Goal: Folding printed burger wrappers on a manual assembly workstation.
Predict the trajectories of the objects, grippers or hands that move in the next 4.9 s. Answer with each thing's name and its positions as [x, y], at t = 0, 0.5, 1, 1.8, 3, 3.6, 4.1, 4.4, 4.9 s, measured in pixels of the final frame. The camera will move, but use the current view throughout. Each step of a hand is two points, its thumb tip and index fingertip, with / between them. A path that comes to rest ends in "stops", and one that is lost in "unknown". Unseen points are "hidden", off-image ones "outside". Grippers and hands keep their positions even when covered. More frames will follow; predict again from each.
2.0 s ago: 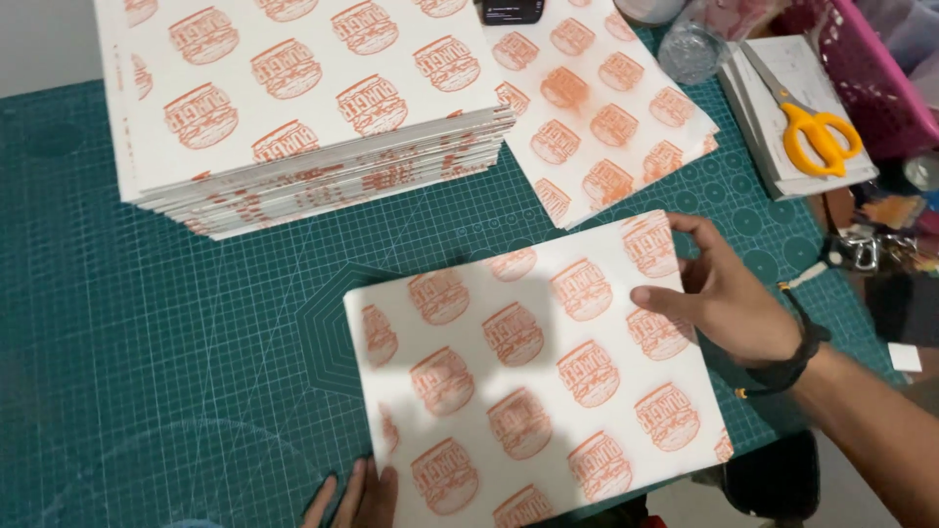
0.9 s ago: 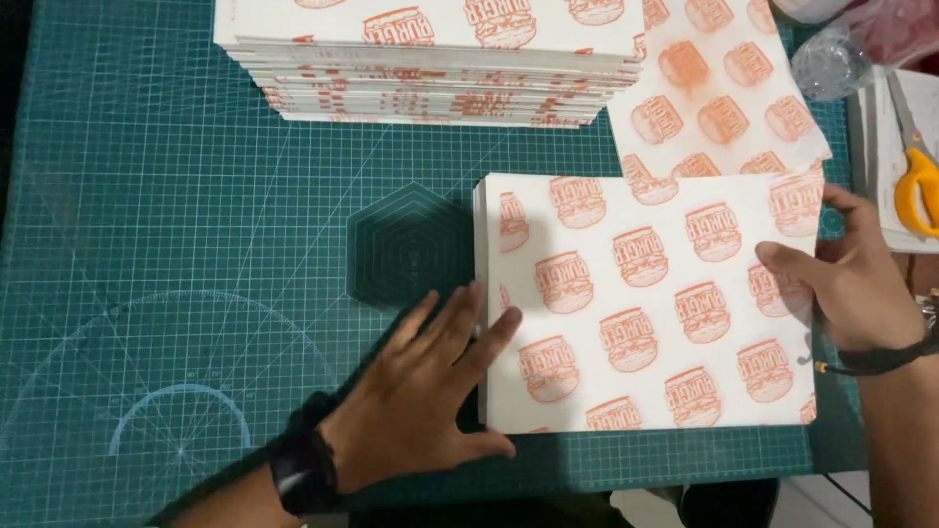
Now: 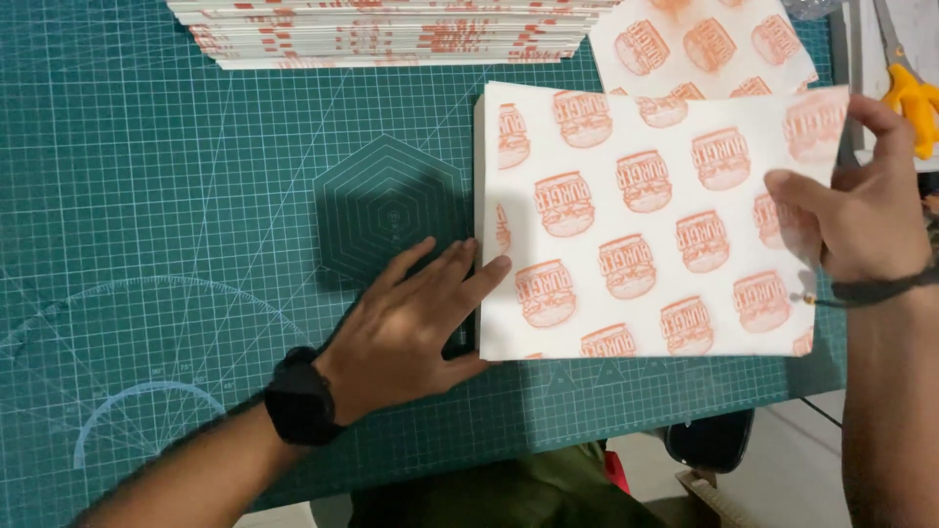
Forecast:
small stack of printed burger wrappers: [653, 227] [640, 194] [632, 184] [632, 184] [642, 196] [646, 197] [651, 186] [650, 192] [579, 268]
left hand: [491, 356]/[498, 267] [503, 364]/[498, 246] [484, 284]/[499, 255] [507, 317]/[514, 275] [507, 326]/[517, 278] [508, 324]/[516, 281] [506, 322]/[513, 279] [503, 318]/[517, 273] [374, 238]/[374, 213]
right hand: [772, 175]/[842, 111] [748, 132]/[804, 74] [613, 261]/[618, 217] [541, 341]/[548, 276] [737, 135]/[775, 191] [758, 114]/[795, 166] [773, 154]/[732, 124] [769, 157]/[740, 120] [712, 207]/[687, 163]

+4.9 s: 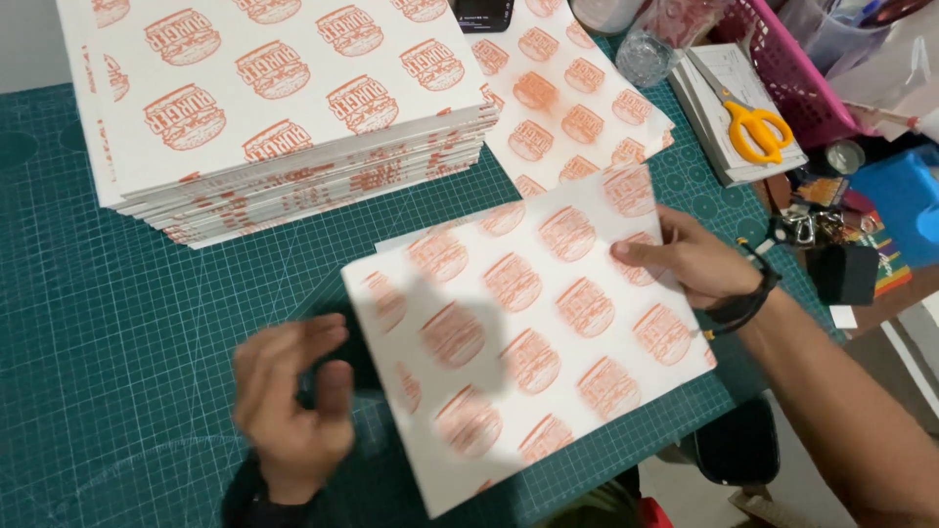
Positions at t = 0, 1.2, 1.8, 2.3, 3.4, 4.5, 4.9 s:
small stack of printed burger wrappers: [531, 330] [505, 377] [500, 382] [497, 397] [496, 378] [471, 382] [475, 377]
single printed burger wrapper sheet: hidden [532, 224] [613, 216] [703, 207] hidden hidden hidden
left hand: [339, 361]/[337, 338] [356, 342]/[346, 305] [349, 336]/[346, 303] [347, 330]/[343, 298] [361, 355]/[328, 280] [351, 355]/[336, 297] [359, 354]/[340, 299]
right hand: [619, 252]/[592, 219] [630, 245]/[619, 259] unknown

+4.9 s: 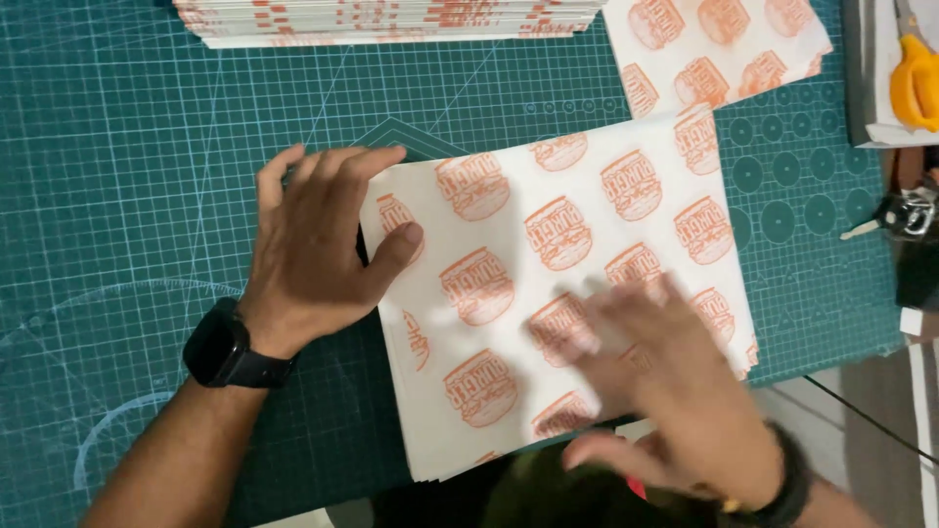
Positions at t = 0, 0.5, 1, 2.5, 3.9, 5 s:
small stack of printed burger wrappers: [555, 290] [562, 293] [555, 298] [564, 299] [566, 302] [528, 318]
left hand: [418, 231]/[398, 160] [419, 230]/[402, 167] [423, 230]/[402, 166] [413, 237]/[406, 174] [409, 228]/[363, 138] [343, 172]/[364, 147]
right hand: [576, 442]/[581, 336] [694, 119]/[678, 98] [676, 148]/[670, 124] [700, 198]/[668, 177] [690, 187]/[657, 170] [632, 195]/[611, 186]

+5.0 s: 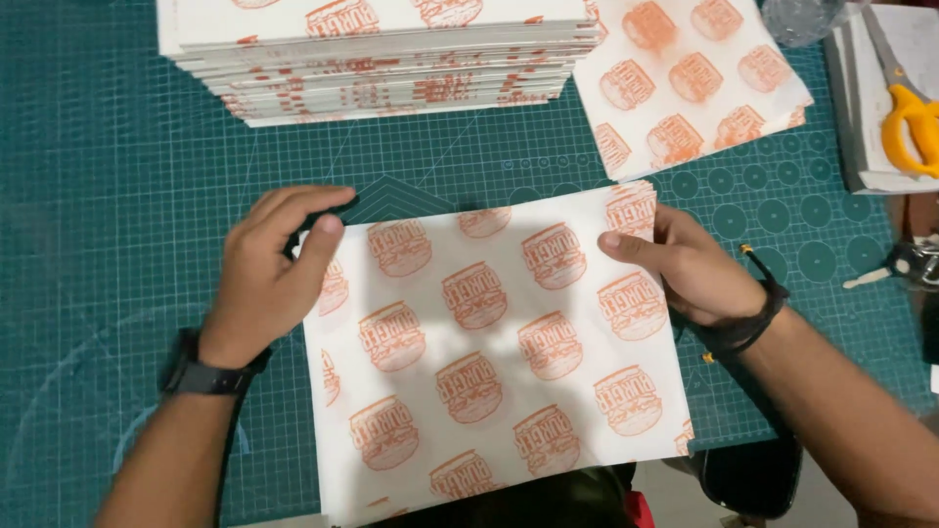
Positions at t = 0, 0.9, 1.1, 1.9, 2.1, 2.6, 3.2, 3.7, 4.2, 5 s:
small stack of printed burger wrappers: [491, 349] [485, 352] [484, 349] [494, 345] [492, 339] [507, 357] [493, 301] [499, 291] [496, 305] [493, 316]
left hand: [330, 218]/[351, 198] [255, 216]/[330, 224] [254, 214]/[331, 223] [644, 423]/[701, 471] outside [581, 238]/[593, 210] [577, 223]/[560, 194] [548, 210]/[555, 233] [562, 217]/[568, 226] [545, 230]/[566, 235]
right hand: [595, 239]/[582, 231] [661, 169]/[603, 191] [656, 167]/[600, 186] [637, 174]/[595, 191] [642, 167]/[592, 185] [653, 173]/[608, 181] [624, 262]/[646, 243] [632, 256]/[679, 225] [629, 258]/[677, 242] [624, 227]/[646, 212]

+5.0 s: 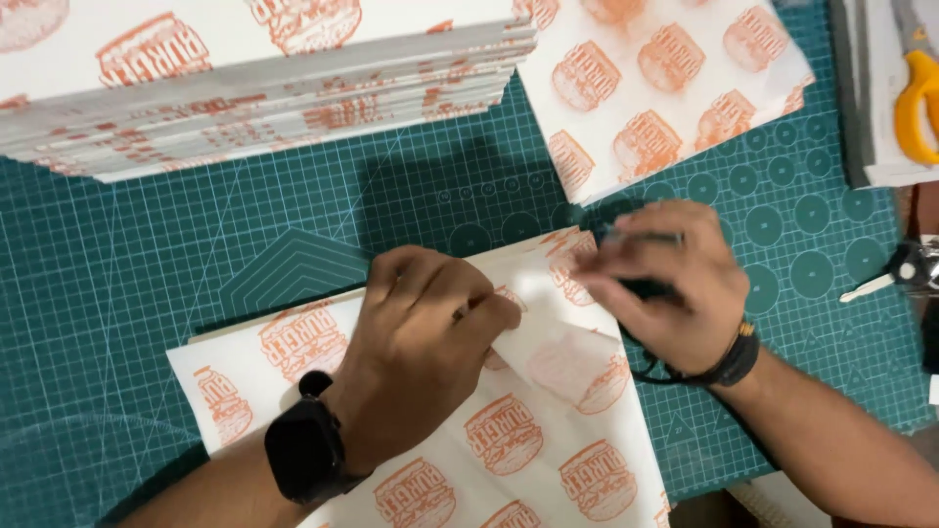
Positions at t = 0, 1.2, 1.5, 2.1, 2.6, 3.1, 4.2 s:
left hand: [482, 305]/[505, 318] [473, 300]/[505, 317] [479, 314]/[499, 315] [469, 299]/[504, 319] [483, 301]/[518, 304] [475, 307]/[507, 331] [481, 316]/[503, 328]
right hand: [581, 280]/[605, 263] [618, 324]/[622, 298] [579, 323]/[617, 323] [599, 292]/[609, 266] [578, 274]/[603, 252] [577, 271]/[596, 262] [609, 334]/[640, 316]

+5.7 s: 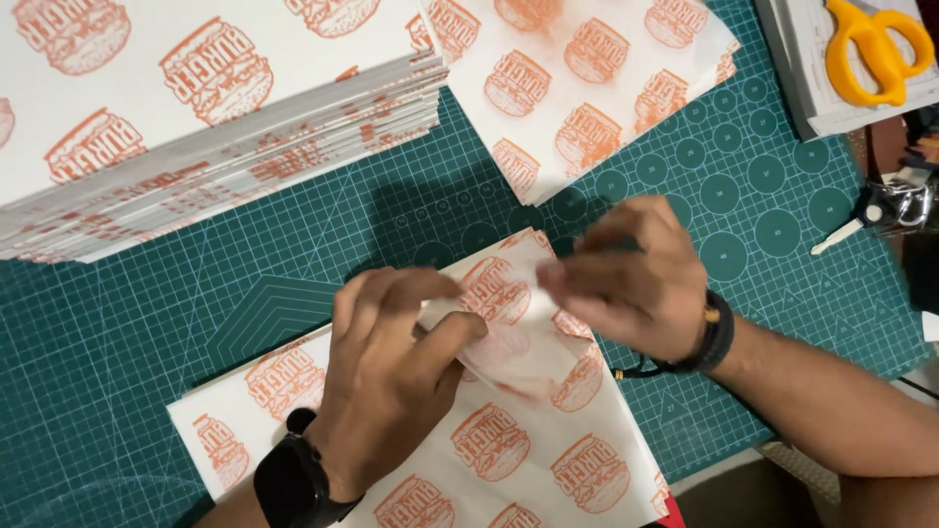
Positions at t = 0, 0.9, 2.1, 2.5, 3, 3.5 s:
right hand: [559, 301]/[553, 274] [546, 268]/[548, 257] [535, 281]/[551, 263] [557, 342]/[565, 317] [555, 286]/[575, 251] [582, 303]/[598, 282]

